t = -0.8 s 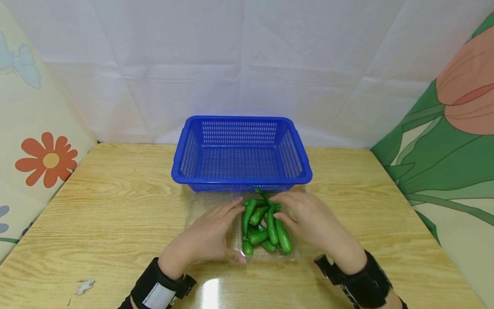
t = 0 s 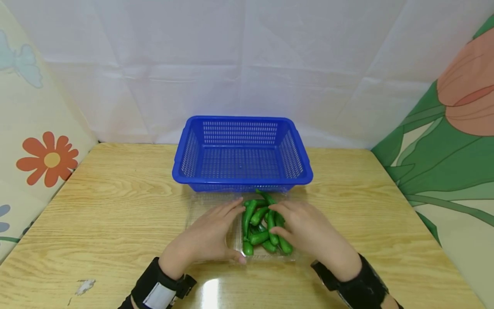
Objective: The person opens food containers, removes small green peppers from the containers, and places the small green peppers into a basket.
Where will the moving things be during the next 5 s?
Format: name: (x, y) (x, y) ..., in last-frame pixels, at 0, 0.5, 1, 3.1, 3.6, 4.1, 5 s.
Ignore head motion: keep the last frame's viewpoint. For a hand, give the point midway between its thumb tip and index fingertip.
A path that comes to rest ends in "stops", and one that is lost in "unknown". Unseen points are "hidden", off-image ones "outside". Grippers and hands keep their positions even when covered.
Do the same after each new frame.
pair of small green peppers: (277, 230) (277, 230) (272, 227) (273, 219) (272, 216) (271, 215) (287, 191)
right hand: (280, 221) (277, 227) (276, 228) (283, 222) (280, 214) (276, 210) (291, 188)

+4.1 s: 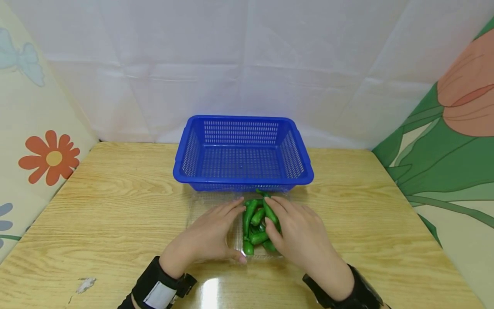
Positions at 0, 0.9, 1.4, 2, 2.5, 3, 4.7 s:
pair of small green peppers: (272, 215) (287, 191) (295, 179) (296, 174) (295, 175) (294, 175) (263, 177)
right hand: (277, 210) (291, 188) (300, 179) (305, 175) (305, 176) (306, 176) (284, 198)

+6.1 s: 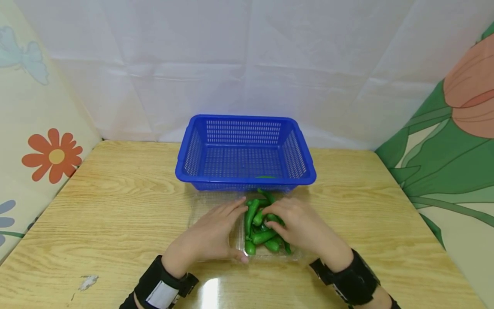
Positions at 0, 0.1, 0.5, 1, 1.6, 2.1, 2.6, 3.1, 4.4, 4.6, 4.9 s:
small green pepper: (267, 235) (267, 235) (267, 235) (261, 237) (261, 235) (261, 236) (261, 236) (261, 234) (257, 220) (259, 214) (262, 208)
right hand: (275, 220) (274, 222) (273, 229) (272, 234) (273, 238) (272, 240) (272, 238) (272, 236) (267, 221) (270, 215) (274, 207)

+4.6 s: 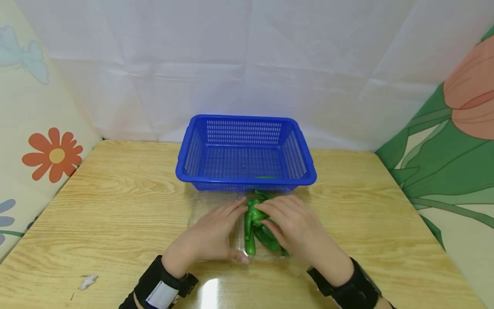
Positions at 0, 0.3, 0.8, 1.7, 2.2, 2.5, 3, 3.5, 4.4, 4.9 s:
small green pepper: (259, 214) (263, 208) (267, 200) (279, 190) (284, 188) (288, 185) (293, 181) (299, 179) stops
right hand: (270, 215) (274, 207) (280, 199) (291, 189) (297, 186) (301, 185) (304, 182) (311, 179) (315, 178) (315, 178)

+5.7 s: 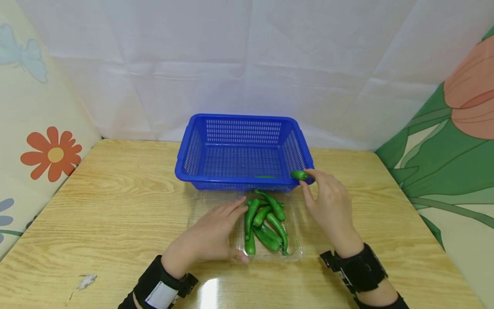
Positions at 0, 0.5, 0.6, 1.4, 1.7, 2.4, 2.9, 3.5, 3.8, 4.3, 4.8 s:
small green pepper: (299, 175) (285, 171) stops
right hand: (315, 177) (313, 178) (313, 178) (309, 179) (307, 179) (299, 186) (289, 196) (286, 203) (286, 206) stops

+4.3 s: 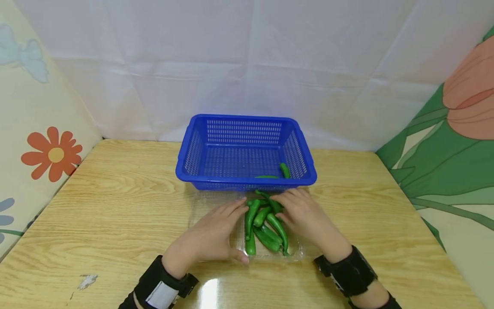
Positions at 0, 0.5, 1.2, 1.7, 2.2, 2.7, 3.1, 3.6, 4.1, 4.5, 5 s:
small curved green pepper: (272, 203) (272, 203) (268, 203) (267, 203) (266, 202) (264, 198) (265, 197) (265, 195) (266, 190) (276, 182) (282, 179)
right hand: (284, 208) (284, 208) (281, 208) (281, 209) (280, 206) (280, 203) (281, 202) (283, 199) (288, 195) (295, 188) (302, 184)

